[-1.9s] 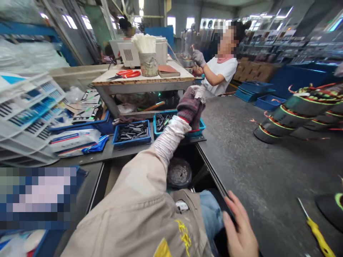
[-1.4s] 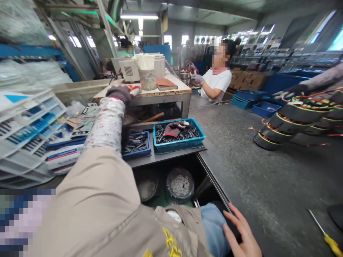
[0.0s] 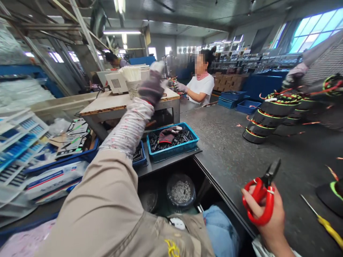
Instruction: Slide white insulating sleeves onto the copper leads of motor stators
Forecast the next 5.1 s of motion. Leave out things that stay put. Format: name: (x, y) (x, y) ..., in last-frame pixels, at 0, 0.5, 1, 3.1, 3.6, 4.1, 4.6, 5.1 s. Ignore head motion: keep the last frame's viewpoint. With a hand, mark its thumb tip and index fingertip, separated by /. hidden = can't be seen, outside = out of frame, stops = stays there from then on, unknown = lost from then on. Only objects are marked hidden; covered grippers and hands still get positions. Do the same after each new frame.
red-handled scissors: (263, 193) outside outside hidden hidden hidden hidden outside
cup of white sleeves: (134, 81) (213, 120) outside outside outside outside outside hidden
right hand: (241, 188)/(255, 184) (282, 235)/(299, 228) outside unknown

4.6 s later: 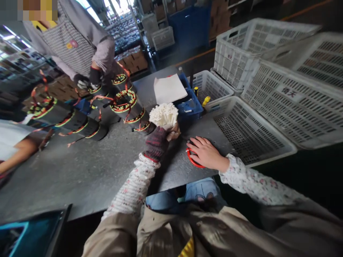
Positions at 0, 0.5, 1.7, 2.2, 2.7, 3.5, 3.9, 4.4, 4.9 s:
red-handled scissors: (194, 155) (186, 157) (180, 152) (180, 153) (180, 153) (183, 149) stops
cup of white sleeves: (166, 120) (185, 119) stops
copper-wound motor stator: (125, 104) (125, 104) hidden (145, 167) (143, 167) (135, 172) (137, 171) (137, 170) (131, 175)
thin white sleeve: hidden hidden hidden hidden hidden (204, 115) (175, 142) (159, 185) (155, 176)
left hand: (172, 133)/(169, 128) (179, 128)/(180, 116) unknown

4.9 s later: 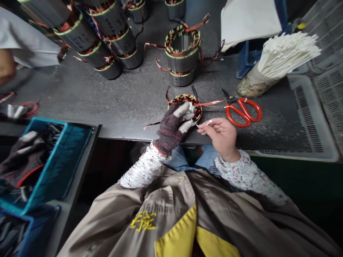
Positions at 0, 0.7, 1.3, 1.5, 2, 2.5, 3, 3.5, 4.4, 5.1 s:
copper-wound motor stator: (185, 111) (184, 110) (186, 110) (189, 114) (193, 112) (194, 113) (185, 111) stops
thin white sleeve: (203, 125) (195, 121) (194, 112) (193, 108) (198, 88) stops
thin white sleeve: hidden hidden hidden hidden hidden (283, 70) (213, 120) (205, 134) (201, 123) (200, 125)
left hand: (192, 123)/(191, 104) (193, 122)/(196, 120) (201, 126)/(196, 108) (191, 130)/(192, 110) (186, 125)/(182, 125) (189, 129)/(192, 125) (193, 125)/(192, 120) (195, 125)/(194, 108) (192, 120)/(195, 103) (194, 120)/(198, 116)
right hand: (203, 126)/(203, 126) (196, 124)/(203, 135) (214, 95)/(202, 109) (187, 128)/(191, 122) (193, 130)/(195, 128) (274, 69)/(268, 71) (223, 130)/(219, 129) (215, 150)/(213, 152) (202, 122)/(201, 124) (203, 124)/(197, 128)

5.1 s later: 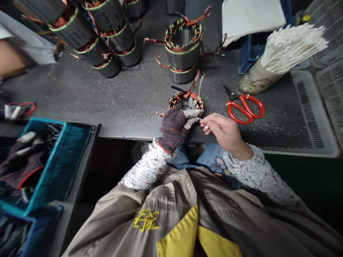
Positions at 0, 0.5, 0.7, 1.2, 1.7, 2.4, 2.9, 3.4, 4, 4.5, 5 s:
copper-wound motor stator: (186, 108) (186, 108) (186, 107) (187, 107) (185, 107) (195, 112) (197, 113) (190, 109) stops
thin white sleeve: (203, 123) (201, 120) (199, 118) (203, 120) (201, 122) (206, 82) stops
thin white sleeve: hidden hidden hidden hidden hidden hidden hidden (285, 60) (211, 128) (211, 133) (209, 133)
left hand: (196, 117)/(200, 113) (195, 117)/(199, 113) (196, 118)/(200, 114) (197, 120)/(200, 115) (197, 124)/(194, 118) (191, 126)/(194, 119) (185, 129)/(193, 123) (195, 125)/(195, 121) (200, 127)/(198, 112) (199, 126)/(198, 107) (199, 126)/(198, 107)
right hand: (206, 121)/(199, 126) (205, 120)/(202, 126) (201, 117)/(201, 124) (211, 119)/(216, 131) (220, 128)/(212, 139) (206, 127)/(204, 126) (279, 69)/(279, 76) (279, 57)/(284, 65) (216, 152)/(215, 154) (226, 140)/(218, 146) (217, 131)/(211, 137)

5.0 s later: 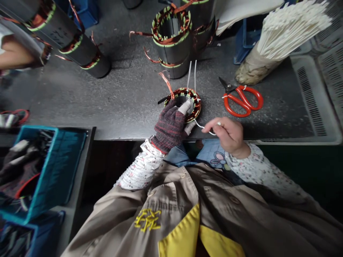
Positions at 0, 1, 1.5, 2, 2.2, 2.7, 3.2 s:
thin white sleeve: (205, 129) (195, 121) (198, 120) (197, 119) (205, 119) (197, 112) (211, 80)
left hand: (195, 123)/(192, 103) (194, 124)/(192, 101) (191, 118)/(196, 113) (193, 120)/(197, 114) (193, 119)/(196, 114) (197, 126)/(191, 123) (196, 130)/(190, 117)
right hand: (213, 128)/(206, 134) (193, 118)/(200, 130) (200, 119)/(199, 127) (195, 121)/(203, 128) (205, 119)/(206, 129) (208, 87)/(208, 106) (243, 105)/(239, 92)

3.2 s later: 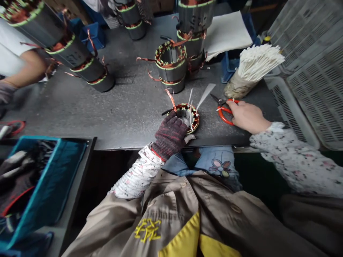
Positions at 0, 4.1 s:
copper-wound motor stator: (183, 119) (128, 112)
copper-wound motor stator: (171, 61) (180, 118)
left hand: (194, 137)/(188, 126) (167, 119)/(173, 110)
right hand: (233, 116)/(228, 105) (186, 131)/(189, 127)

